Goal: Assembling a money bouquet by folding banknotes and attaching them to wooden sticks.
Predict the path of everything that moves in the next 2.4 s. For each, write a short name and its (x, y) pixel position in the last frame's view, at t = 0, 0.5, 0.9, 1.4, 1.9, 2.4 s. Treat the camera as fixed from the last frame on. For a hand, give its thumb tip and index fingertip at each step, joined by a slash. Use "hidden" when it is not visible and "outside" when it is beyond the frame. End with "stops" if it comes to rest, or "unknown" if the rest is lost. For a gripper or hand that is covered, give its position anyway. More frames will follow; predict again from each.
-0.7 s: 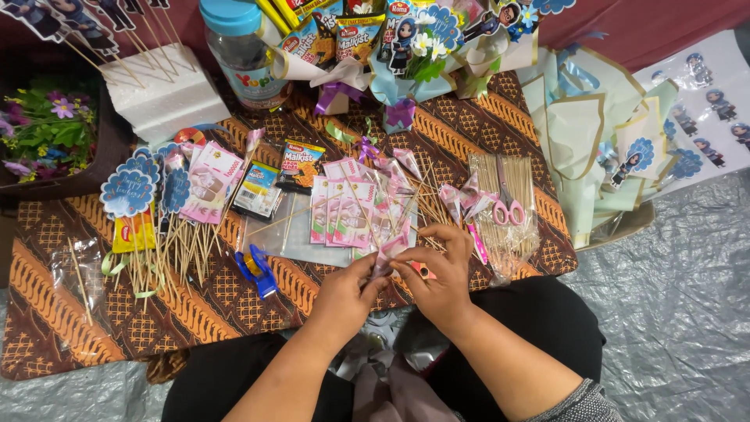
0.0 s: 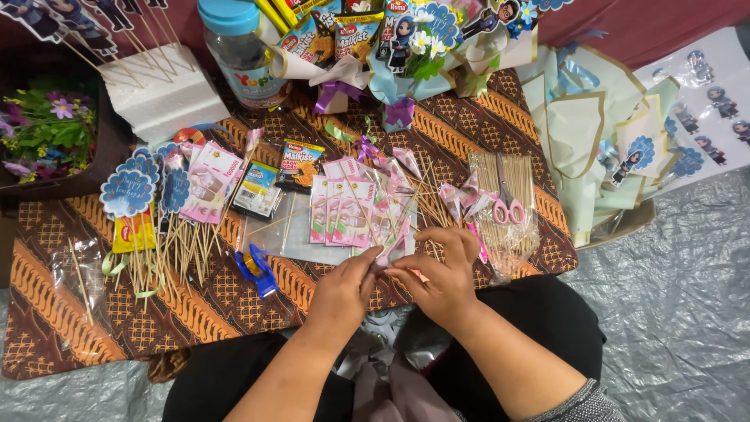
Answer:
folded pink banknote: (384, 259) (396, 273) (399, 264) (392, 266) (391, 264) (385, 268)
left hand: (374, 273)/(382, 250) (377, 273)/(385, 261) (386, 286)/(391, 263) (388, 285)/(391, 289) (393, 292)/(397, 272) (375, 261)/(393, 281)
right hand: (388, 268)/(398, 266) (392, 298)/(403, 293) (399, 272)/(407, 275) (397, 268)/(403, 270) (394, 275)/(395, 278) (400, 256)/(391, 240)

